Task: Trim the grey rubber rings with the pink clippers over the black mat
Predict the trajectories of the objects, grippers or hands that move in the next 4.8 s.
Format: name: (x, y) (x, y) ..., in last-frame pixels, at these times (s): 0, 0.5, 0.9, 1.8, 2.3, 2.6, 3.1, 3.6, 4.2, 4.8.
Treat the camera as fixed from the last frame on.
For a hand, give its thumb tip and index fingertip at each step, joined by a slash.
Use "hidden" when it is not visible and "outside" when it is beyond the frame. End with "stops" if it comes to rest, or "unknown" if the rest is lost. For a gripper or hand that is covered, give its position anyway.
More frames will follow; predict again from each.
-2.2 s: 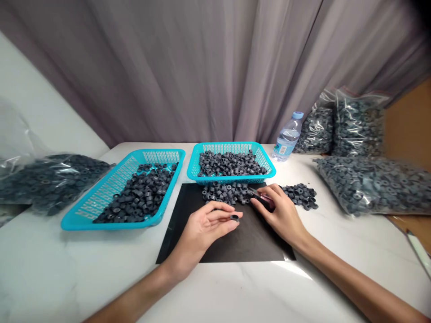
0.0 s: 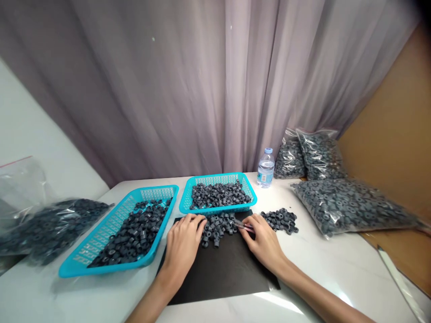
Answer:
pink clippers: (245, 228) (246, 227) (246, 232) (247, 236) (252, 235) (250, 233) (250, 236) (249, 237) (246, 239) (241, 243)
grey rubber ring: hidden hidden hidden (230, 236) (233, 240) (234, 243) (235, 244) (204, 219) hidden hidden
left hand: (203, 220)/(205, 220) (208, 223)/(209, 225) (216, 229)/(217, 230) (228, 235)/(229, 239) (231, 241)/(231, 237) (235, 249)/(232, 237) (234, 246)/(233, 236) (202, 225)/(206, 220) (181, 221)/(191, 215) (230, 255)/(232, 247)
right hand: (244, 227)/(243, 230) (244, 228)/(244, 230) (242, 232)/(241, 234) (237, 237)/(233, 234) (244, 234)/(243, 232) (241, 234)/(241, 230) (242, 235)/(240, 230) (240, 235)/(240, 233) (236, 238)/(236, 237) (233, 245)/(233, 249)

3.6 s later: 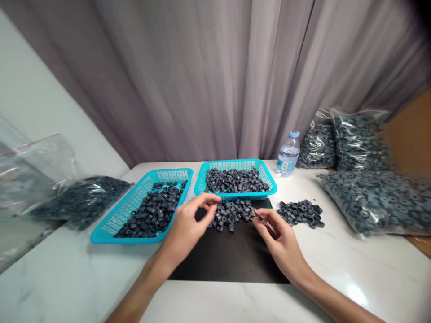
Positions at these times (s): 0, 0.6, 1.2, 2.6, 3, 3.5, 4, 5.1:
pink clippers: (265, 223) (262, 225) (257, 228) (260, 221) (259, 222) (259, 223) (254, 223) (257, 229)
grey rubber ring: hidden hidden (245, 232) (241, 223) (237, 221) (236, 223) (227, 213) hidden
left hand: (215, 207)/(219, 202) (194, 201)/(204, 196) (245, 239)/(247, 232) (241, 226)/(243, 221) (241, 225)/(237, 220) (240, 228)/(241, 221) (225, 216)/(228, 211) (248, 244)/(250, 233)
right hand: (256, 221)/(255, 218) (251, 223)/(250, 222) (249, 230)/(247, 234) (251, 222)/(254, 223) (250, 223)/(254, 224) (250, 224)/(253, 224) (250, 224)/(250, 225) (248, 230)/(248, 226)

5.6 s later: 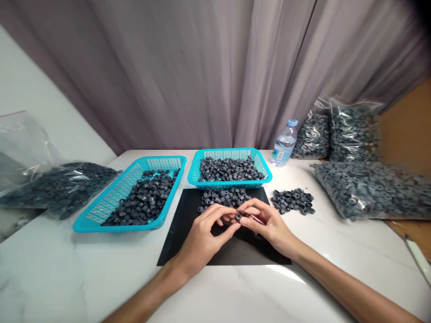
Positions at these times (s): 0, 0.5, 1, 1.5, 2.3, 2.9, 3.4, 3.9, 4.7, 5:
pink clippers: (251, 216) (250, 215) (250, 209) (256, 205) (258, 213) (258, 213) (285, 194) (250, 221) (253, 228) (253, 228)
handful of grey rubber rings: hidden hidden hidden hidden hidden hidden hidden (208, 208) (220, 221) (219, 224)
left hand: (237, 225)/(239, 218) (235, 223)/(238, 218) (235, 221)/(241, 214) (240, 218)/(240, 211) (240, 221)/(240, 216) (228, 219)/(229, 212) (224, 215)/(226, 216) (217, 203)/(216, 207) (226, 209)/(229, 211) (225, 215)/(230, 216)
right hand: (242, 219)/(241, 213) (243, 221)/(241, 213) (247, 209)/(244, 210) (255, 197)/(254, 214) (245, 210)/(243, 213) (253, 212)/(252, 214) (284, 195)/(286, 197) (245, 223)/(257, 226) (242, 217)/(236, 210) (244, 225)/(233, 217)

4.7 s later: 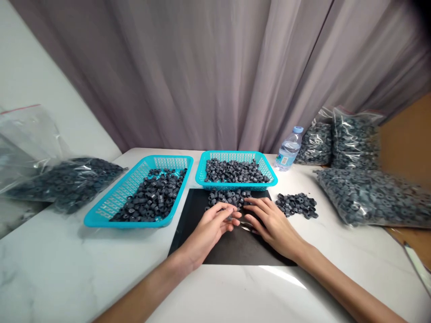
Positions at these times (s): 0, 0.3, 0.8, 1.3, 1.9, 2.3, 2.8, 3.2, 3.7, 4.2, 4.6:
handful of grey rubber rings: (229, 220) (227, 223) (231, 222) (234, 221) (234, 221) (234, 227) stops
grey rubber ring: hidden (241, 209) (241, 215) (246, 217) (254, 211) (252, 217) (246, 225) (248, 226) (247, 222) stops
left hand: (235, 208)/(238, 211) (233, 214)/(238, 216) (242, 211)/(242, 221) (250, 218)/(249, 226) (243, 212)/(240, 221) (242, 218)/(246, 221) (247, 218)/(245, 230) (251, 221)/(248, 233) (247, 217)/(246, 227) stops
right hand: (249, 217)/(242, 211) (252, 224)/(241, 217) (253, 225)/(245, 220) (251, 219)/(248, 221) (260, 210)/(254, 215) (258, 218)/(253, 222) (252, 230)/(249, 224) (251, 231)/(250, 224) (252, 228)/(246, 221) (253, 224)/(245, 220) (254, 222)/(247, 221)

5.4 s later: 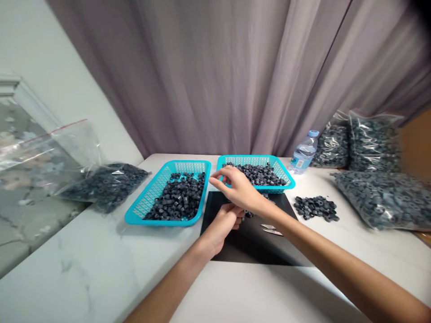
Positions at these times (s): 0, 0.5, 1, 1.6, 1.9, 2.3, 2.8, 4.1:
grey rubber ring: hidden (259, 212) (269, 211) (268, 209) (267, 210) (267, 211) (268, 209) hidden
right hand: (209, 179)/(210, 181) (263, 219)/(260, 212) (270, 218)/(264, 211) (271, 214)/(265, 209) (272, 214)/(264, 206) (272, 214)/(266, 210) (274, 211)/(270, 209) (272, 214)/(269, 219)

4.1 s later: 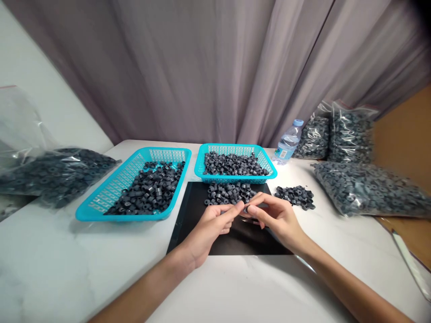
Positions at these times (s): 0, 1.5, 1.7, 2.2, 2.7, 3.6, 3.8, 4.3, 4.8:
grey rubber ring: hidden (235, 213) (236, 210) (242, 206) (245, 204) (244, 205) (246, 202) (246, 200) hidden
left hand: (243, 200)/(247, 220) (240, 200)/(237, 216) (243, 202)/(237, 216) (239, 204)/(240, 216) (245, 203)/(250, 217) (245, 202)/(245, 210) (243, 201)/(238, 213) (243, 200)/(234, 213) (234, 204)/(235, 216)
right hand: (249, 208)/(247, 213) (241, 213)/(238, 217) (244, 210)/(241, 214) (247, 204)/(246, 209) (249, 202)/(246, 208) (248, 209)/(244, 203) (250, 206)/(244, 201) (251, 204)/(244, 203) (170, 207)/(167, 203)

